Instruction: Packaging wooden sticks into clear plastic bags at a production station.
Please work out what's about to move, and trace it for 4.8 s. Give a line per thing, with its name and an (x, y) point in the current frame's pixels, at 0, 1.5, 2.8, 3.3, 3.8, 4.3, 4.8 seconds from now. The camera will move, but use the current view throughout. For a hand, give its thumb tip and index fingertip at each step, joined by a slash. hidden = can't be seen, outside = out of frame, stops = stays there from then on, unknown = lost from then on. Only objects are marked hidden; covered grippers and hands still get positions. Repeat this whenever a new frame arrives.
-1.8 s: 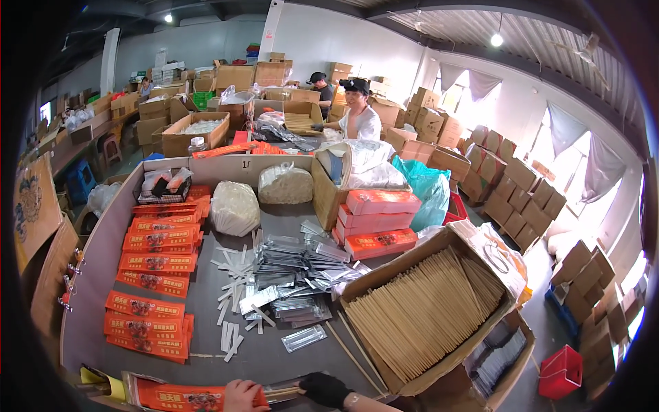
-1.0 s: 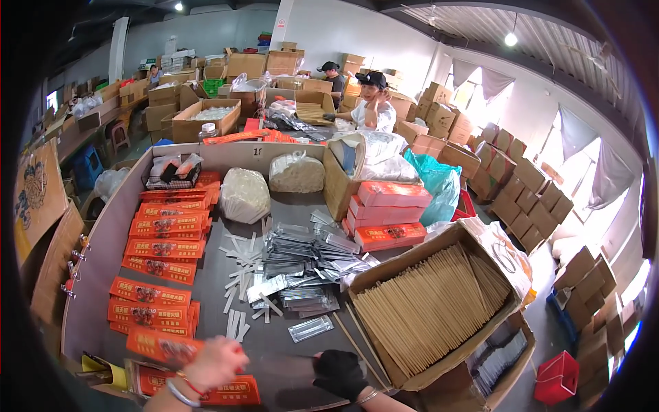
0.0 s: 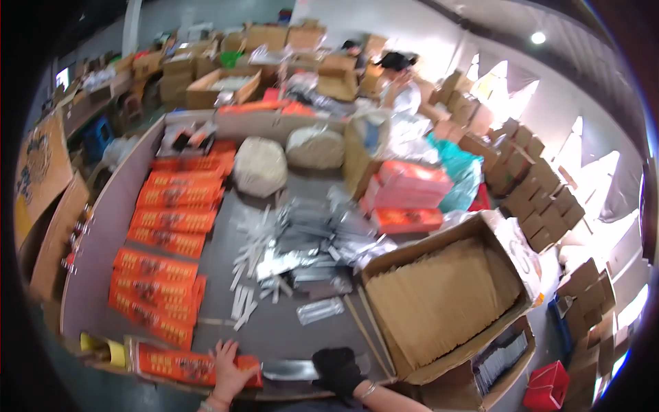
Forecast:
flat metal guide strip: (307, 369) (293, 370) (293, 370) (296, 363) (318, 350) (309, 363) (277, 369)
orange chopstick sleeve: (196, 368) (200, 363) (204, 370) (216, 366) (153, 297) stops
orange chopstick sleeve: hidden hidden hidden (146, 356) (146, 356) (200, 365) (199, 363)
pair of wooden chopsticks: (371, 332) (368, 319) (285, 368) hidden hidden hidden hidden
silver wipe packet: (320, 310) (314, 316) (285, 372) hidden hidden hidden hidden
left hand: (260, 369)/(238, 346) (303, 325)/(300, 321) (276, 386)/(271, 360) (277, 377)/(289, 361) (254, 364)/(243, 345) (264, 372)/(237, 346) (267, 374)/(238, 345)
right hand: (312, 381)/(317, 360) (369, 352)/(385, 343) (307, 368)/(309, 361) (300, 374)/(302, 350) (323, 367)/(335, 349) (317, 376)/(322, 352) (287, 382)/(288, 358)

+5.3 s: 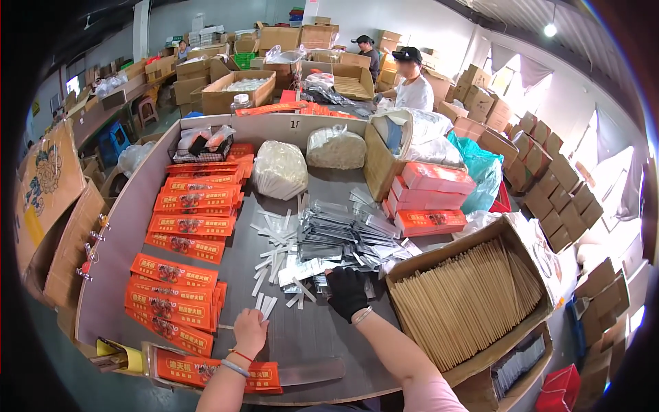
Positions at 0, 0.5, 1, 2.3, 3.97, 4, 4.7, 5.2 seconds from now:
flat metal guide strip: (307, 372) (307, 372) (307, 372) (307, 372) hidden hidden (308, 358) (299, 358)
white wrapped toothpick: (270, 308) (270, 318) (270, 340) hidden hidden hidden hidden hidden
left hand: (266, 323)/(260, 317) (258, 326)/(257, 324) (258, 346)/(255, 343) (317, 342)/(317, 331) (303, 372)/(310, 361) (303, 373)/(310, 362) (282, 366)/(270, 348) (288, 367)/(263, 346)
right hand: (328, 297)/(328, 272) (329, 279)/(326, 269) (337, 319)/(337, 294) (418, 341)/(420, 338) (320, 372)/(322, 354) (321, 372)/(323, 357) (335, 371)/(341, 360) (338, 375)/(343, 356)

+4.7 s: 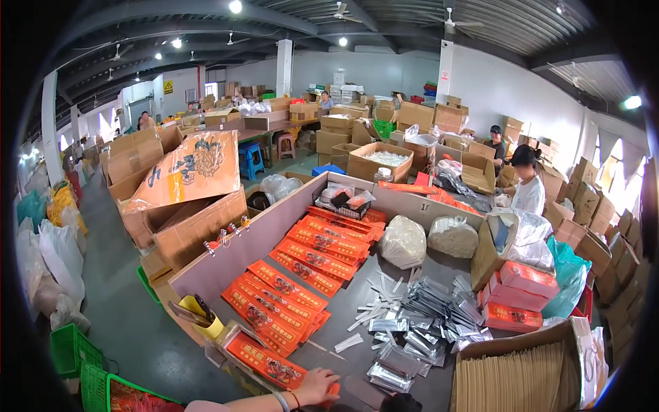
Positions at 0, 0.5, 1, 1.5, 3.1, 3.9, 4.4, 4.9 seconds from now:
white wrapped toothpick: hidden hidden hidden hidden hidden (352, 343) (352, 362) (352, 381)
left hand: (336, 393)/(336, 376) (340, 396)/(330, 373) (342, 395)/(331, 371) (342, 396)/(334, 371) (357, 359)/(357, 349) (350, 356)/(351, 355) (383, 382)/(386, 379) (383, 383)/(380, 378)
right hand: outside/(390, 405) outside/(391, 405) outside/(387, 403) outside/(365, 393) (435, 410)/(451, 406) outside/(483, 411) outside outside

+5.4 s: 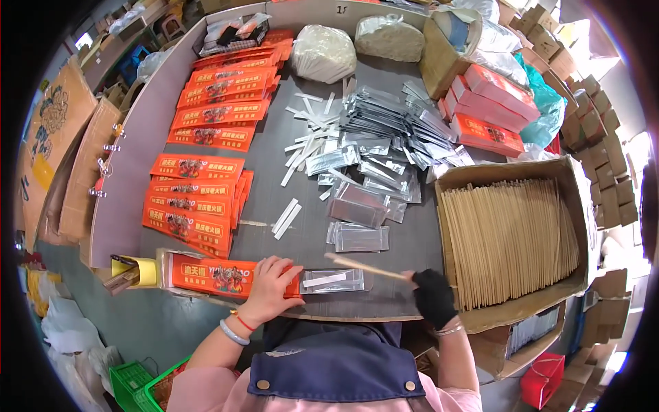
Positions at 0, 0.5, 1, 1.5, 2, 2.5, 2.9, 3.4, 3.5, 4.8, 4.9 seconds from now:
flat metal guide strip: (340, 283) (340, 283) (359, 259) (343, 288) (342, 282) (342, 282) (342, 282) (342, 282) (342, 282) (316, 288) (319, 283)
orange chopstick sleeve: (233, 278) (246, 279) (218, 228) (190, 183) (190, 183) (190, 183) (190, 183) (190, 183) (190, 183) hidden hidden
orange chopstick sleeve: hidden hidden (238, 278) (232, 280) (233, 279) (233, 279) (233, 278) (233, 278) (250, 282) (188, 197) (188, 197)
pair of wooden chopsticks: (369, 268) (341, 273) hidden hidden hidden hidden hidden hidden hidden hidden hidden
pair of wooden chopsticks: hidden hidden hidden hidden hidden hidden (443, 231) (345, 280) (341, 280) hidden hidden
silver wipe packet: (361, 239) (361, 239) (361, 239) (361, 239) (361, 239) (362, 237) (339, 277) (336, 280) (337, 282) hidden hidden
white wrapped toothpick: (288, 221) (288, 221) (288, 221) (288, 221) (294, 217) (317, 250) (341, 283) hidden hidden hidden hidden
left hand: (302, 300)/(300, 269) (320, 292)/(325, 261) (281, 250)/(285, 243) (306, 285)/(278, 252) (287, 227)/(283, 226) (346, 253)/(344, 242) (319, 288)/(318, 267) (309, 300)/(308, 270) (319, 301)/(320, 269) (304, 284)/(279, 251) (301, 270)/(282, 239)
right hand: (419, 283)/(415, 275) (352, 283)/(355, 269) (368, 285)/(383, 259) (353, 303)/(361, 273) (449, 270)/(461, 267) (452, 276)/(458, 274) (451, 274)/(458, 271) (381, 288)/(377, 278) (358, 287)/(356, 274) (323, 303)/(331, 274) (325, 295)/(333, 266)

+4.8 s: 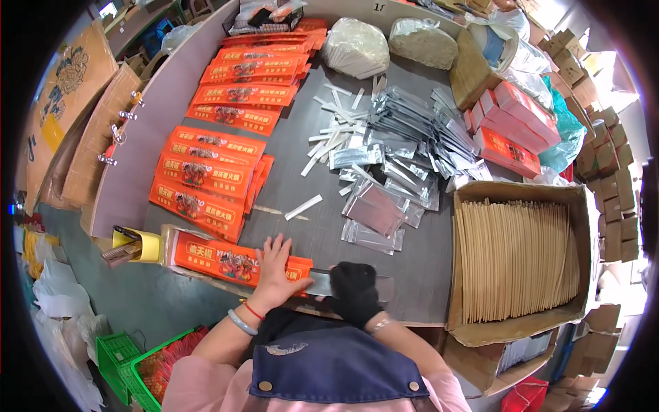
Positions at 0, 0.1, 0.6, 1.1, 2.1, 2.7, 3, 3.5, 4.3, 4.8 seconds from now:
flat metal guide strip: (322, 283) (326, 279) (347, 279) (347, 279) (347, 279) (355, 274) (383, 261) (366, 275) (327, 278) (344, 278)
orange chopstick sleeve: (240, 266) (243, 261) (238, 264) (238, 264) (251, 264) (260, 264) (213, 183) (202, 160) stops
left hand: (311, 279)/(289, 242) (309, 263)/(293, 231) (348, 214)/(350, 208) (354, 231)/(354, 219) (330, 287)/(338, 258) (326, 284)/(344, 268) (285, 218)/(285, 212) (315, 275)/(293, 240) (316, 278)/(296, 239) (322, 177)/(324, 171)
right hand: (327, 300)/(339, 271) (331, 292)/(343, 264) (460, 290)/(468, 290) (458, 288)/(463, 288) (340, 283)/(345, 266) (353, 285)/(363, 265) (381, 280)/(398, 263) (364, 290)/(382, 269) (328, 293)/(339, 268) (453, 280)/(469, 275)

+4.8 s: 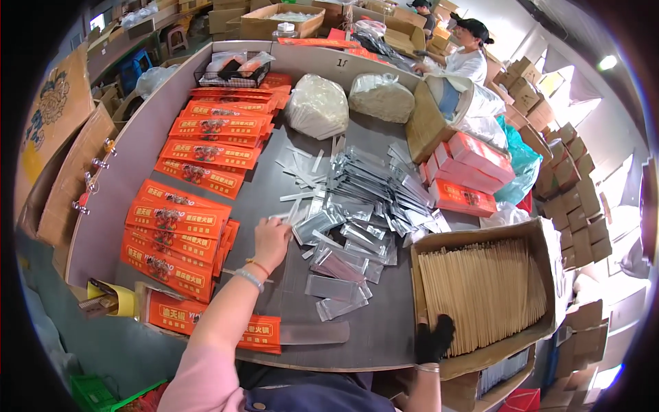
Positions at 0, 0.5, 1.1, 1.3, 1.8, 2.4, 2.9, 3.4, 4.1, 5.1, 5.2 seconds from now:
orange chopstick sleeve: (211, 322) (211, 322) (211, 322) (211, 322) (211, 322) (211, 322) (229, 325) (226, 326) (171, 243) stops
pair of wooden chopsticks: hidden (423, 294) (446, 279) (457, 287) (416, 284) (342, 297) (319, 330) hidden hidden hidden hidden
silver wipe packet: (338, 264) (338, 264) (299, 273) (297, 275) (312, 332) (312, 332) (316, 336) hidden hidden hidden hidden
silver wipe packet: (331, 288) (331, 288) (294, 282) (294, 281) (294, 278) stops
white wrapped toothpick: hidden hidden (283, 241) (283, 241) (280, 246) (311, 317) hidden hidden hidden hidden hidden
left hand: (289, 237)/(290, 231) (302, 243)/(297, 240) (283, 276)/(278, 273) (283, 292)/(279, 289) (269, 256)/(265, 253) (291, 316)/(290, 313) (290, 348)/(291, 318) (292, 341)/(302, 330) (282, 332)/(256, 297) (287, 288)/(282, 273) (291, 292)/(286, 280)
right hand: (420, 323)/(435, 317) (430, 327)/(437, 327) (436, 320)/(442, 315) (424, 321)/(424, 317) (393, 319)/(391, 314) (379, 329)/(377, 320) (348, 334)/(346, 326) (329, 348)/(337, 320) (325, 354)/(332, 327) (430, 330)/(436, 327) (434, 330)/(437, 329)

